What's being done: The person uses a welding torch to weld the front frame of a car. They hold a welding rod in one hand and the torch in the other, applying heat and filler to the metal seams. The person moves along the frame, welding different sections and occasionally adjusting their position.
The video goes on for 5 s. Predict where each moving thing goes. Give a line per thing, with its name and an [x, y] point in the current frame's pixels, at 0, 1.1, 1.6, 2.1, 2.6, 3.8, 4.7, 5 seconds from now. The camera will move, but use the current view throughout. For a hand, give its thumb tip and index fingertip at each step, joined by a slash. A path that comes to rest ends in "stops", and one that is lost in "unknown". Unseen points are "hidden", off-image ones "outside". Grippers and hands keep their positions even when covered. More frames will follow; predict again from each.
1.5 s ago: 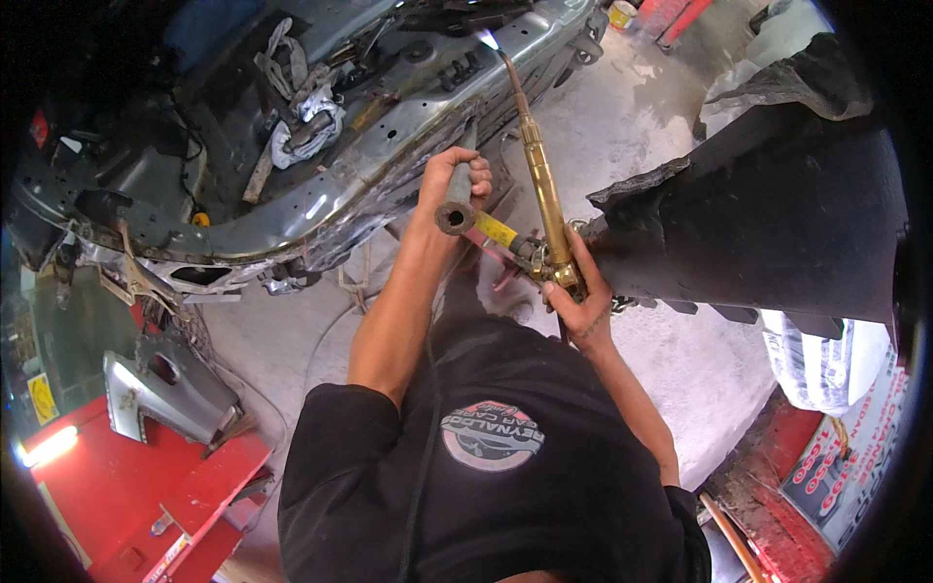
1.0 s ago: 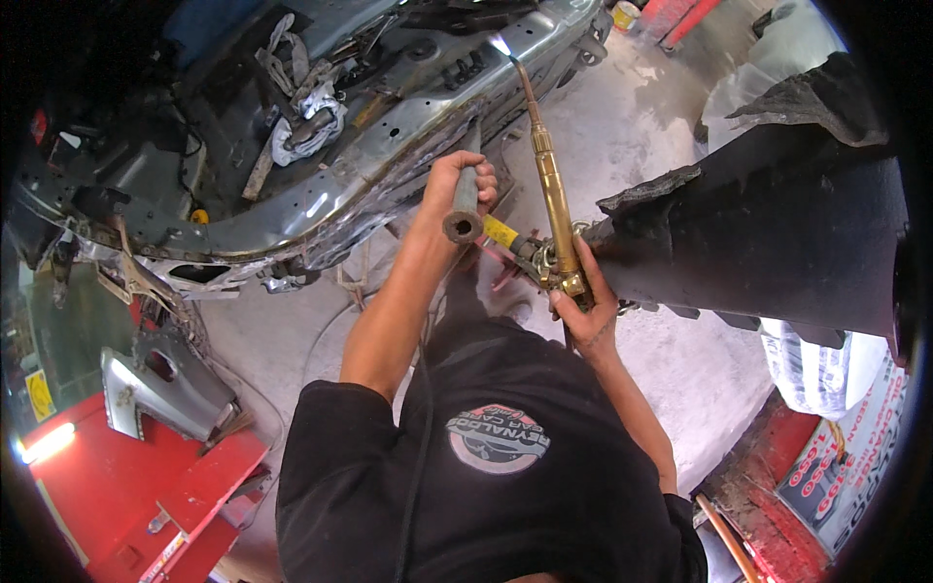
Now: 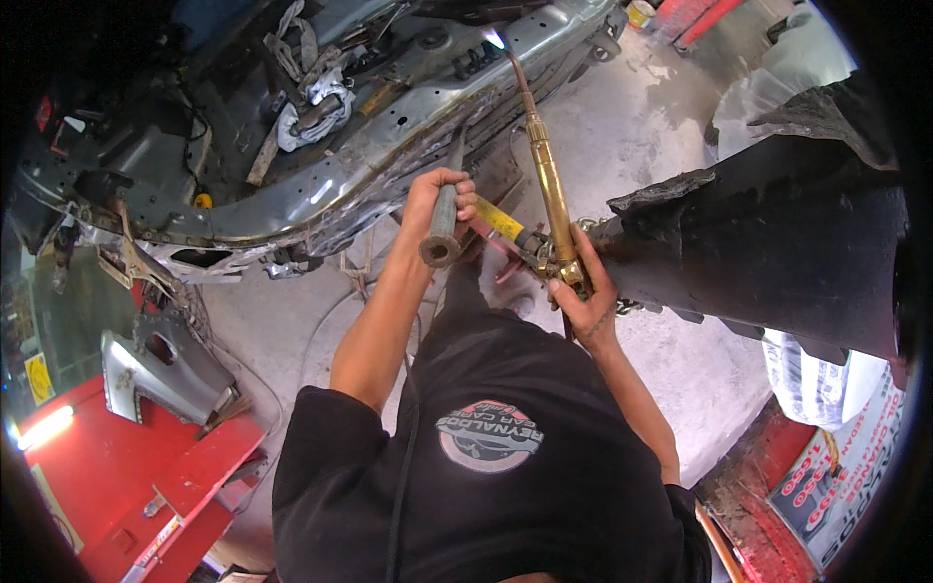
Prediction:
brass welding torch: [550, 187] [554, 236] [541, 236] [535, 243] [526, 220] [517, 226] [523, 231] [512, 224]
gray steel pry bar: [448, 197] [448, 207] [432, 215] [428, 206] [429, 195] stops
left hand: [459, 172]/[466, 175] [452, 185]/[454, 194] [439, 196]/[448, 208] [428, 192]/[433, 204] [439, 197]/[435, 204] [383, 134]/[381, 142] [267, 128]/[271, 131] [387, 144]/[383, 142]
right hand: [557, 286]/[572, 230] [558, 315]/[570, 275] [544, 310]/[557, 272] [534, 321]/[546, 283] [518, 289]/[532, 258] [514, 281]/[525, 257] [526, 282]/[524, 258] [523, 268]/[515, 248]

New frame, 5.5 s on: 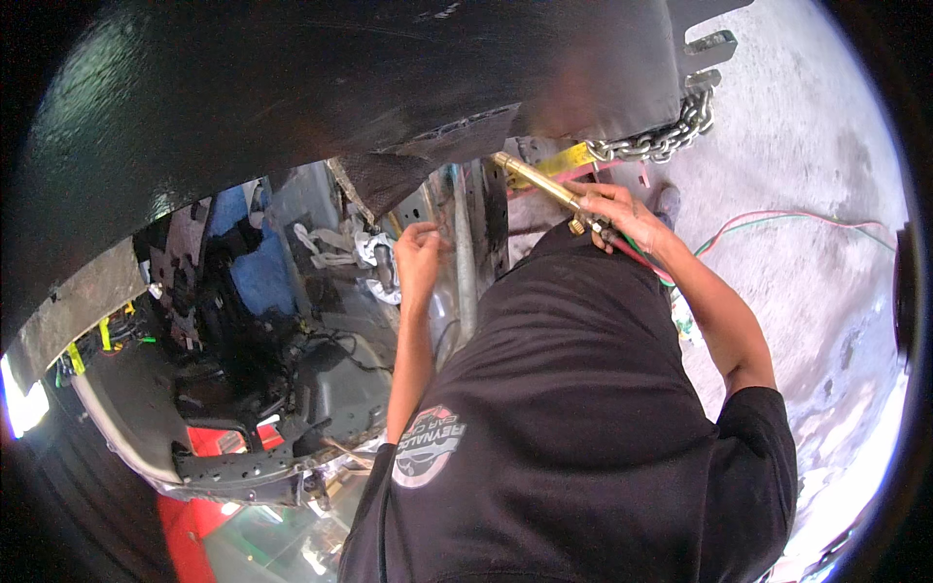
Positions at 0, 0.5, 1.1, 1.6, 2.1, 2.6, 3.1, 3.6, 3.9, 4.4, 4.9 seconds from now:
left hand: [434, 233]/[433, 223] [432, 246]/[439, 249] [430, 237]/[429, 235] [429, 239]/[426, 239] [426, 238]/[426, 235] [417, 234]/[424, 235] [408, 226]/[418, 227] stops

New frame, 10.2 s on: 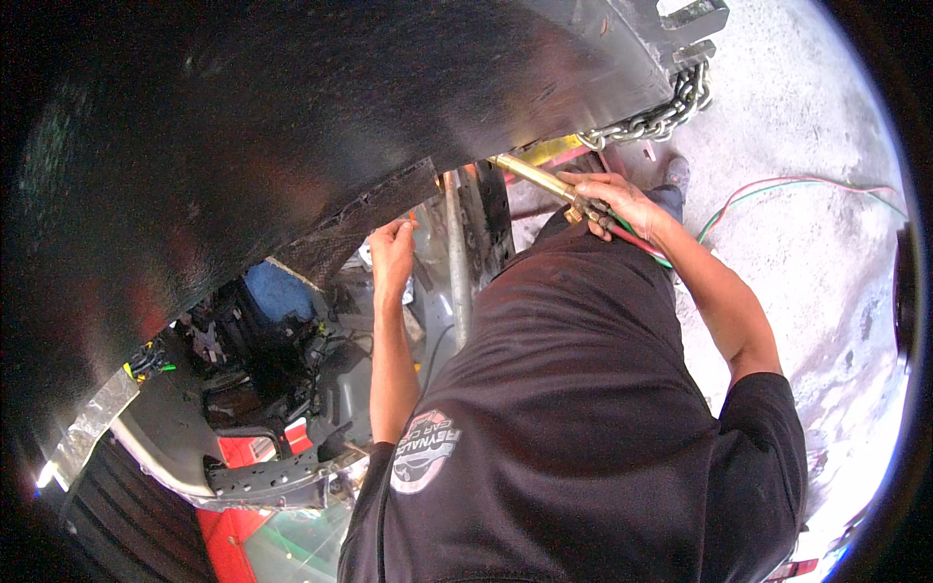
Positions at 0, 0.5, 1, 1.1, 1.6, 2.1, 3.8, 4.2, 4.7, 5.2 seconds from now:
brass welding torch: [538, 176] [538, 177] [538, 176] [538, 176] [538, 175] [538, 175] [536, 181] [536, 174] [543, 171] [557, 161]
thin welding rod: hidden hidden hidden hidden hidden [425, 201] [432, 204] [416, 214] [396, 226] [427, 224]
left hand: [407, 223]/[416, 224] [408, 223]/[416, 225] [412, 221]/[419, 222] [411, 222]/[419, 222] [412, 220]/[417, 223] [422, 216]/[421, 216] [425, 221]/[426, 223] [420, 226]/[421, 226] [413, 237]/[420, 240] [458, 252]/[445, 258]

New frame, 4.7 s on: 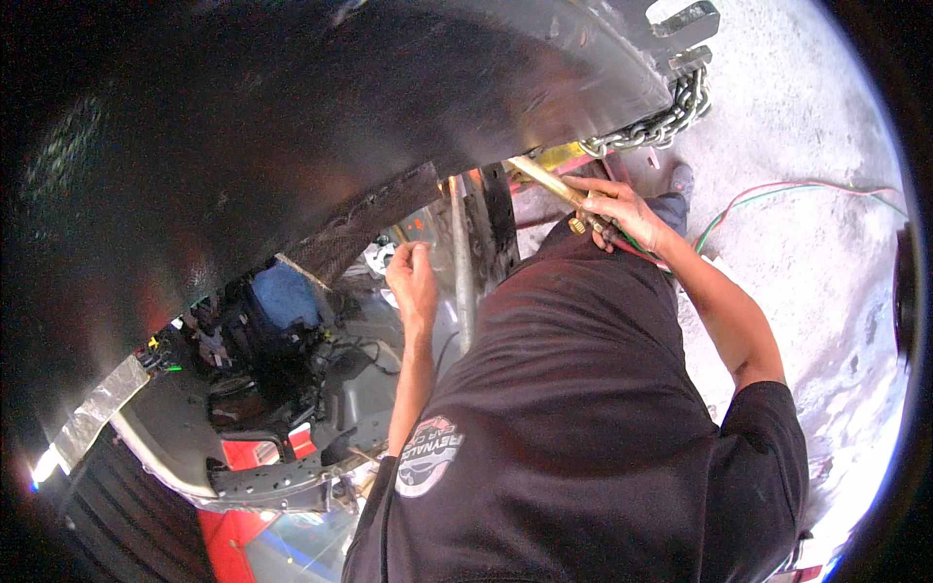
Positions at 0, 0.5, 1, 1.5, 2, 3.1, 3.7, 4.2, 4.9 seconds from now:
brass welding torch: [547, 179] [560, 169] [566, 162] [566, 168] [585, 167] [547, 159] [527, 144] [534, 156] [477, 189]
gray steel pry bar: [462, 255] [462, 255] [460, 258] [471, 263] [488, 260] [459, 274] [454, 297] [360, 401] [365, 356]
thin welding rod: [402, 233] [433, 231] [453, 214] [475, 197] [484, 177] [462, 185] [496, 214] [395, 281] [395, 295]
left hand: [419, 244]/[426, 248] [463, 259]/[450, 265] [476, 269]/[475, 254] [493, 250]/[502, 243] [511, 230]/[516, 221] [501, 236]/[504, 231] [520, 258]/[527, 249] [451, 330]/[453, 315] [413, 299]/[417, 299]
right hand: [586, 200]/[567, 182] [596, 204]/[578, 176] [612, 209]/[595, 175] [635, 223]/[612, 179] [660, 230]/[639, 179] [624, 228]/[602, 173] [613, 216]/[591, 146] [619, 224]/[592, 153] [560, 265]/[544, 184]

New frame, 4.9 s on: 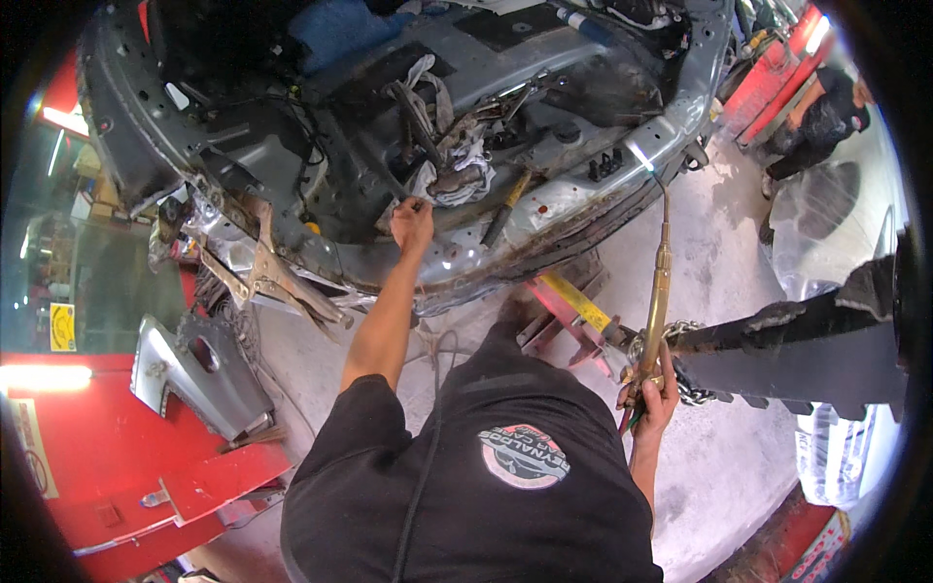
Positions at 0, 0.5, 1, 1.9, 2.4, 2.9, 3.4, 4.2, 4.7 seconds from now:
brass welding torch: [657, 303] [625, 279] [566, 246] [501, 282] [518, 292] [509, 288] [512, 288] [514, 290] [516, 296]
gray steel pry bar: [382, 175] [432, 215] stops
thin welding rod: [464, 196] [410, 177] hidden hidden hidden hidden hidden hidden hidden
yellow-handled hammer: [509, 203] [509, 203] [509, 203] [518, 191] [589, 258] [580, 255] [580, 247] [592, 246] [557, 258]
left hand: [427, 202]/[422, 204] [405, 197]/[403, 193] [452, 209]/[449, 189] [494, 265]/[497, 256] [513, 270]/[515, 261] [505, 268]/[506, 257] [510, 271]/[513, 259] [513, 270]/[513, 258] [513, 281]/[515, 269]
right hand: [650, 380]/[660, 341] [626, 355]/[634, 320] [574, 321]/[584, 284] [492, 216]/[518, 197] [577, 269]/[576, 267] [576, 243]/[564, 244] [578, 238]/[568, 243] [585, 237]/[576, 242] [553, 249]/[542, 253]

